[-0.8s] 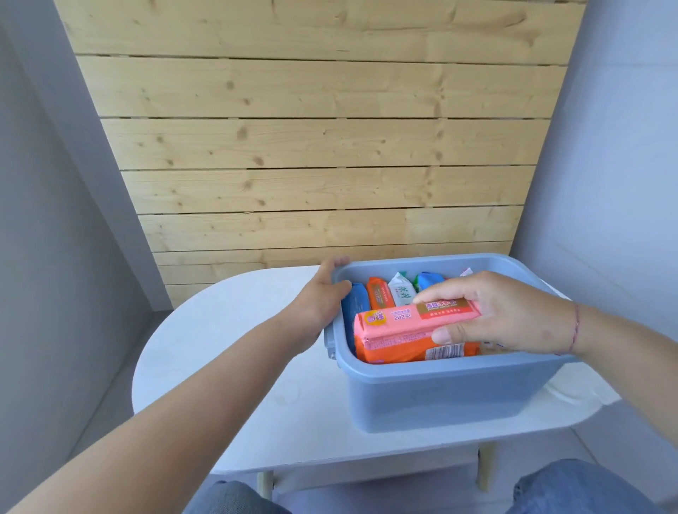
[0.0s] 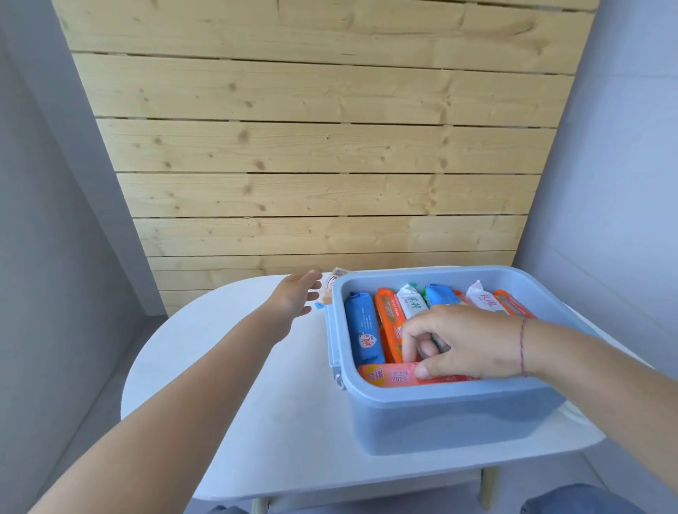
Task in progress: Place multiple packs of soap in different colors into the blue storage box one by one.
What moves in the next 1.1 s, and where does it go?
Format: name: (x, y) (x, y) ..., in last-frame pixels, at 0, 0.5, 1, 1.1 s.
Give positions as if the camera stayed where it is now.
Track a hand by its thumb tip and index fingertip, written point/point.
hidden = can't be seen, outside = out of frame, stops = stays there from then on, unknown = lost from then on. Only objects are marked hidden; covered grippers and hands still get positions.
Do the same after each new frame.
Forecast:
blue soap pack with green stripe: (329, 286) (348, 274) (339, 230) (386, 239)
left hand: (318, 272)/(325, 278) (345, 279)/(339, 276) (338, 250)/(338, 204) (378, 265)/(387, 206)
right hand: (406, 370)/(410, 367) (426, 312)/(414, 301) (459, 262)/(449, 254) (472, 241)/(464, 233)

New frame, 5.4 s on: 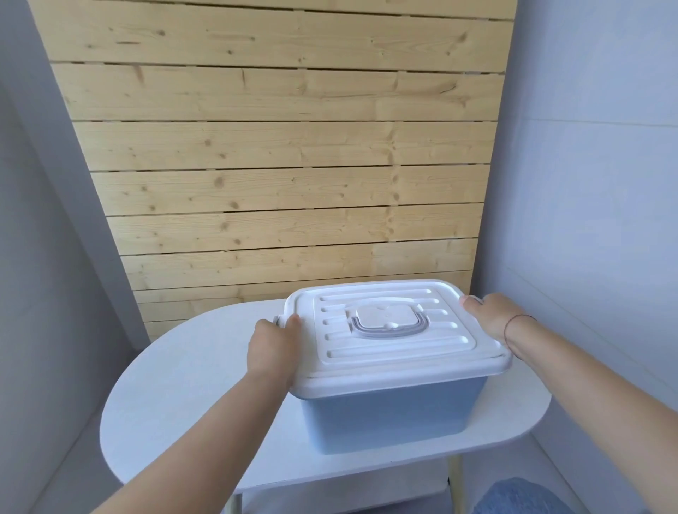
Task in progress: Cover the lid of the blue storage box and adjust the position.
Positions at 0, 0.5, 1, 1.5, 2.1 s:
white box lid with handle: (390, 331) (389, 329) (386, 327) (351, 298) (337, 283)
blue storage box: (391, 390) (391, 390) (388, 386) (353, 346) (338, 326)
left hand: (289, 317)/(283, 334) (282, 318)/(284, 336) (281, 324)/(290, 331) (263, 297)/(260, 301) (258, 281)/(256, 289)
right hand: (463, 296)/(472, 316) (475, 296)/(469, 320) (469, 299)/(468, 303) (421, 276)/(417, 290) (400, 263)/(399, 263)

